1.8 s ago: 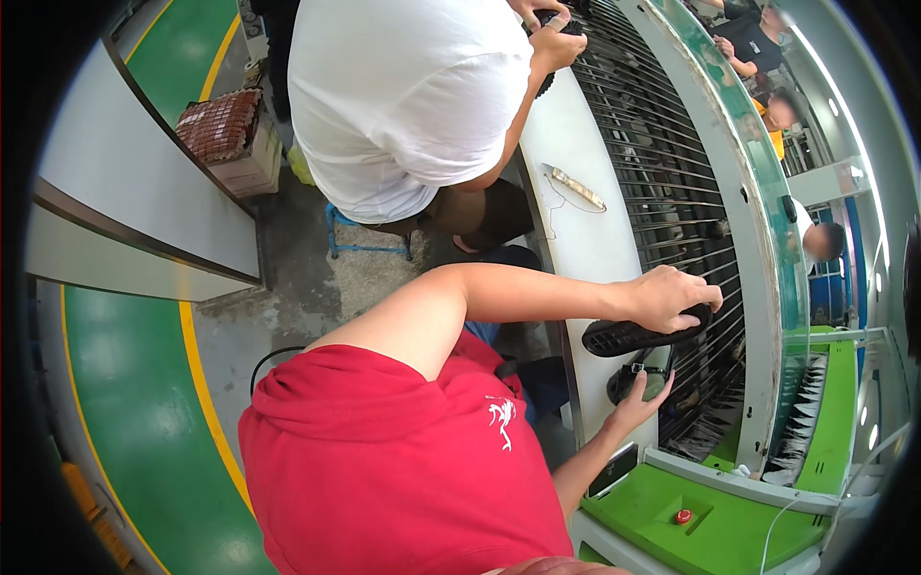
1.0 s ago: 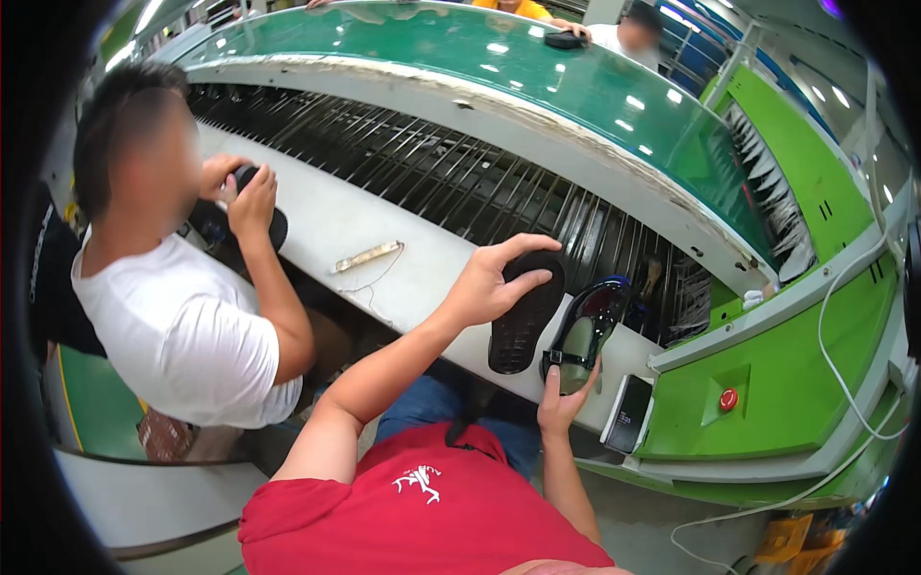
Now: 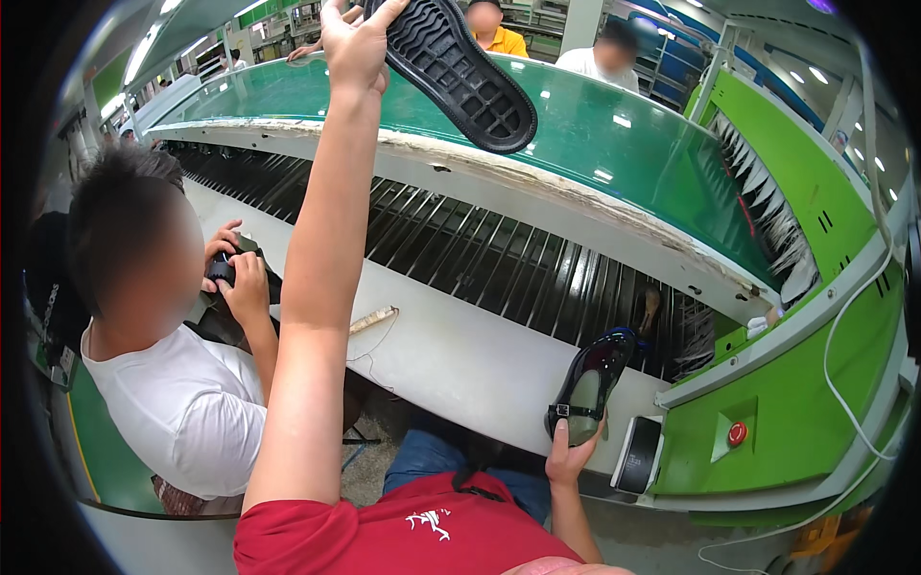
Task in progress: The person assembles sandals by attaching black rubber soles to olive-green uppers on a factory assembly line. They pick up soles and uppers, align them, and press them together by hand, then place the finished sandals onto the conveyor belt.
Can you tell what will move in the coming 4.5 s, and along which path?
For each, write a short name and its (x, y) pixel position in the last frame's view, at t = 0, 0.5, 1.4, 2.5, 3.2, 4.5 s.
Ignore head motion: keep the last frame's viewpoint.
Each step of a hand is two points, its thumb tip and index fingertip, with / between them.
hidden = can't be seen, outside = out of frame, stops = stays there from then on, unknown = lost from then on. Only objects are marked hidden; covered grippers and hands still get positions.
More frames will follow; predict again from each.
black rubber sole: (455, 72) (444, 286) hidden (527, 341) (506, 375) (530, 376)
glossy black sandal upper on green last: (590, 385) (631, 201) (275, 485) (547, 121) (609, 282) (556, 385)
left hand: outside (498, 239)/(508, 103) (526, 314)/(506, 260) (538, 343)/(540, 322) (500, 390)/(503, 375) (533, 375)/(537, 347)
right hand: (561, 424)/(600, 398) (673, 226)/(606, 197) (352, 497)/(273, 437) (607, 116)/(518, 97) (631, 337)/(640, 285) (557, 386)/(570, 351)

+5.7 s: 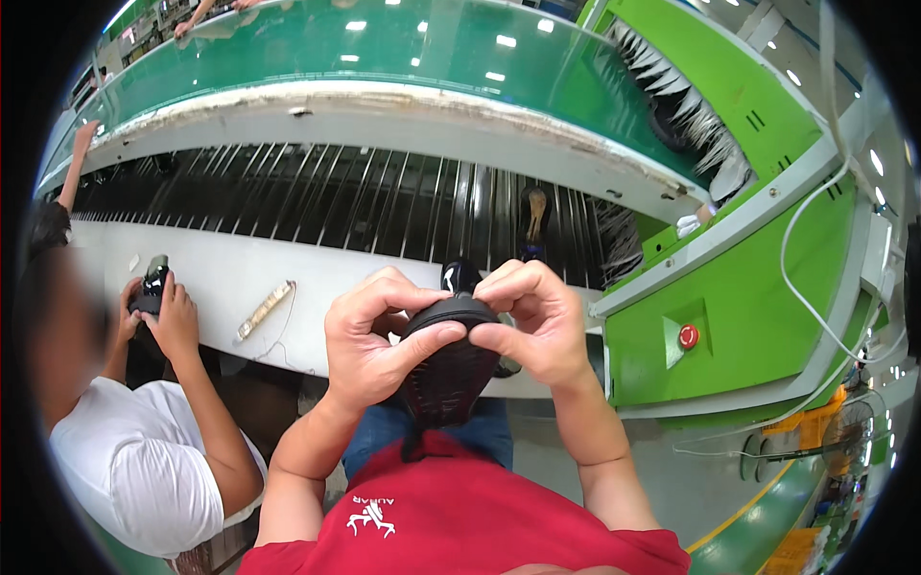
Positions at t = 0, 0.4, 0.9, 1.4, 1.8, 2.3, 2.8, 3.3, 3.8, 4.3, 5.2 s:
black rubber sole: (449, 362) (429, 329) (417, 302) (432, 301) (436, 315) (427, 328) (414, 308) (414, 314) (428, 325) (437, 330) (441, 322)
glossy black sandal upper on green last: (475, 299) (475, 299) (478, 315) (522, 343) (498, 327) (468, 341) (449, 352) (448, 355) (468, 360) (478, 359) (507, 369)
left hand: (455, 331)/(442, 304) (429, 267)/(420, 262) (391, 235)/(387, 236) (426, 246)/(429, 229) (442, 266)/(441, 240) (437, 299)/(429, 243) (461, 330)/(432, 260) (464, 330)/(437, 268) (462, 363)/(462, 322) (429, 314)/(468, 315) (445, 271)/(458, 244)
right hand: (471, 340)/(486, 300) (480, 311)/(498, 269) (480, 330)/(502, 291) (495, 396)/(532, 357) (471, 397)/(508, 344) (452, 418)/(489, 353) (441, 436)/(472, 368) (446, 436)/(474, 369) (464, 406)/(512, 364) (485, 395)/(524, 348) (503, 428)/(533, 368)

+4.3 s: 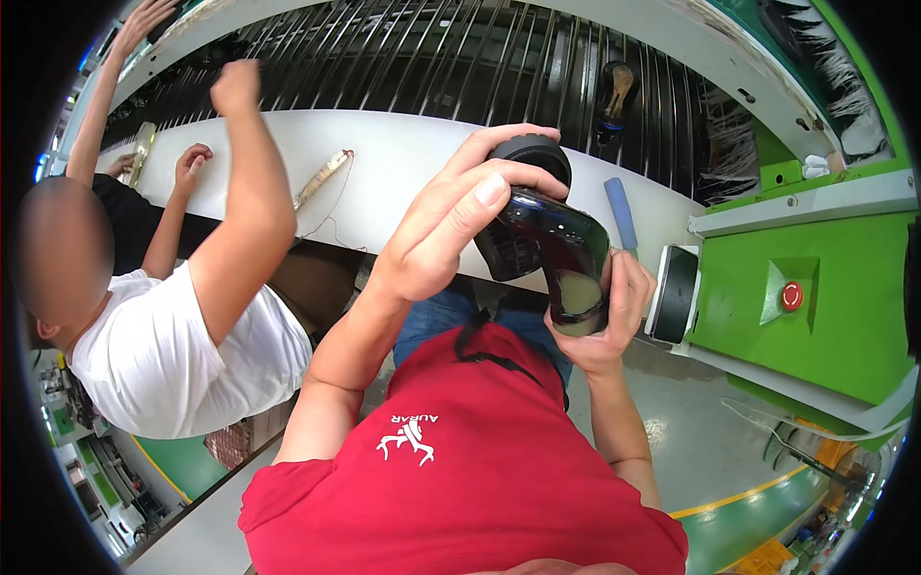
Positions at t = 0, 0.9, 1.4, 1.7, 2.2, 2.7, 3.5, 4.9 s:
black rubber sole: (511, 208) (519, 198) (497, 193) (487, 198) (488, 203) (486, 204) (489, 203) (611, 228)
glossy black sandal upper on green last: (561, 256) (593, 273) (549, 255) (536, 257) (535, 261) (532, 263) (541, 263) (632, 268)
left hand: (501, 185)/(555, 194) (530, 135)/(550, 103) (537, 187)/(535, 116) (556, 222)/(541, 124) (556, 228)/(543, 130) (553, 228)/(541, 131) (561, 219)/(550, 142) (592, 269)/(592, 218)
right hand: (558, 295)/(617, 249) (570, 338)/(620, 274) (522, 333)/(569, 264) (514, 338)/(565, 263) (514, 338)/(564, 266) (512, 338)/(560, 265) (518, 332)/(565, 263) (622, 320)/(616, 277)

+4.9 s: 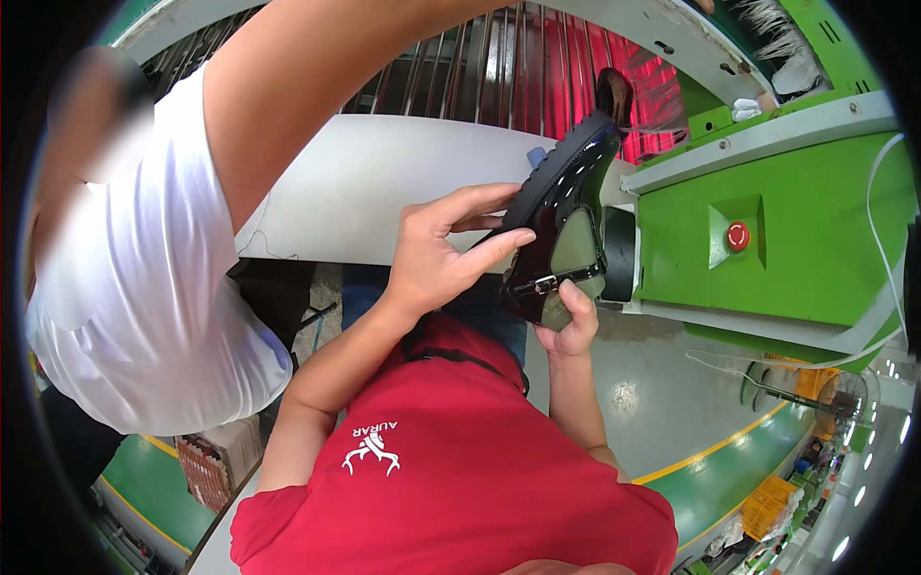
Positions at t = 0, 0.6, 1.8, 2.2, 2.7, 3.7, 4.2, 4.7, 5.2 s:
black rubber sole: (535, 194) (511, 195) (445, 172) (414, 169) (400, 158) (400, 156) (401, 155) (405, 154) (422, 142)
glossy black sandal upper on green last: (566, 233) (554, 232) (553, 206) (466, 201) (448, 213) (449, 216) (451, 215) (452, 216) (473, 203)
left hand: (522, 238)/(515, 187) (500, 220)/(496, 189) (431, 144)/(451, 124) (420, 122)/(431, 93) (470, 166)/(443, 90) (468, 162)/(446, 95) (468, 162)/(445, 102) (467, 155)/(448, 112) (494, 144)/(479, 89)
right hand: (564, 287)/(551, 246) (557, 276)/(547, 239) (535, 277)/(569, 217) (437, 286)/(497, 209) (433, 297)/(483, 219) (437, 300)/(488, 221) (439, 300)/(488, 221) (445, 294)/(489, 216) (460, 258)/(503, 195)

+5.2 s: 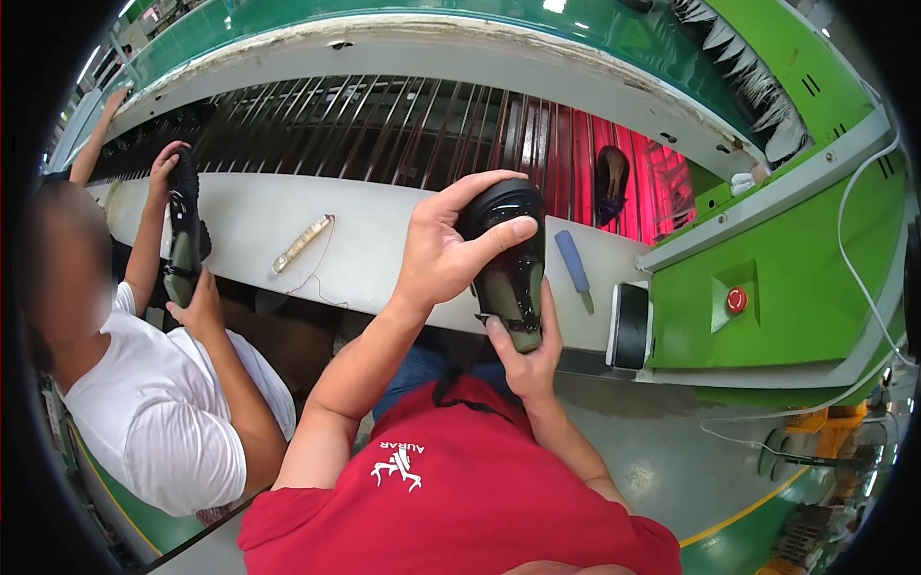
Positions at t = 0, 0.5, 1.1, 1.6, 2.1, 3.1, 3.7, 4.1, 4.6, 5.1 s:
black rubber sole: (472, 220) (484, 202) (517, 187) (496, 195) (482, 190) (489, 249) (536, 273) (514, 233) (521, 234) (524, 232)
glossy black sandal upper on green last: (509, 273) (523, 255) (554, 226) (537, 227) (510, 215) (458, 288) (524, 257) (457, 235) (477, 233) (481, 230)
left hand: (530, 226)/(520, 181) (547, 214)/(540, 160) (515, 233)/(504, 177) (493, 214)/(489, 181) (471, 191)/(460, 154) (389, 191)/(432, 188) (450, 259)/(412, 197) (486, 264)/(464, 194) (491, 261)/(469, 198) (490, 255)/(468, 202)
right hand: (494, 320)/(534, 270) (500, 300)/(542, 250) (550, 273)/(547, 230) (546, 257)/(538, 225) (500, 276)/(550, 218) (475, 295)/(494, 218) (526, 284)/(538, 222) (603, 160)/(555, 121) (552, 187)/(503, 185) (553, 188)/(507, 185)

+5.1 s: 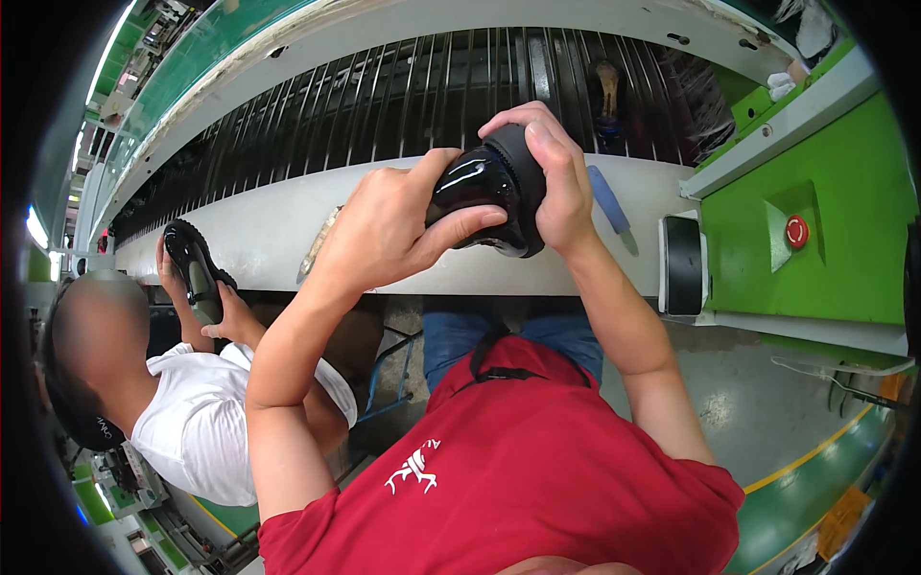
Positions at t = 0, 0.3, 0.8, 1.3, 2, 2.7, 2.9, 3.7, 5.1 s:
black rubber sole: (525, 184) (525, 181) (527, 195) (511, 278) (516, 270) (551, 277) (548, 273) (501, 229) outside
glossy black sandal upper on green last: (475, 194) (482, 193) (489, 214) (485, 256) (499, 247) (538, 253) (536, 250) (506, 202) outside
left hand: (490, 219)/(457, 165) (501, 225)/(464, 166) (516, 255)/(477, 183) (446, 301)/(478, 272) (490, 305)/(472, 251) (532, 284)/(550, 227) (530, 287)/(542, 223) (486, 236)/(457, 190) (455, 227)/(440, 218)
right hand: (543, 127)/(494, 135) (536, 137)/(498, 135) (529, 173)/(508, 155) (521, 297)/(495, 243) (556, 265)/(534, 199) (580, 288)/(576, 225) (566, 290)/(591, 196) (529, 253)/(541, 165) outside

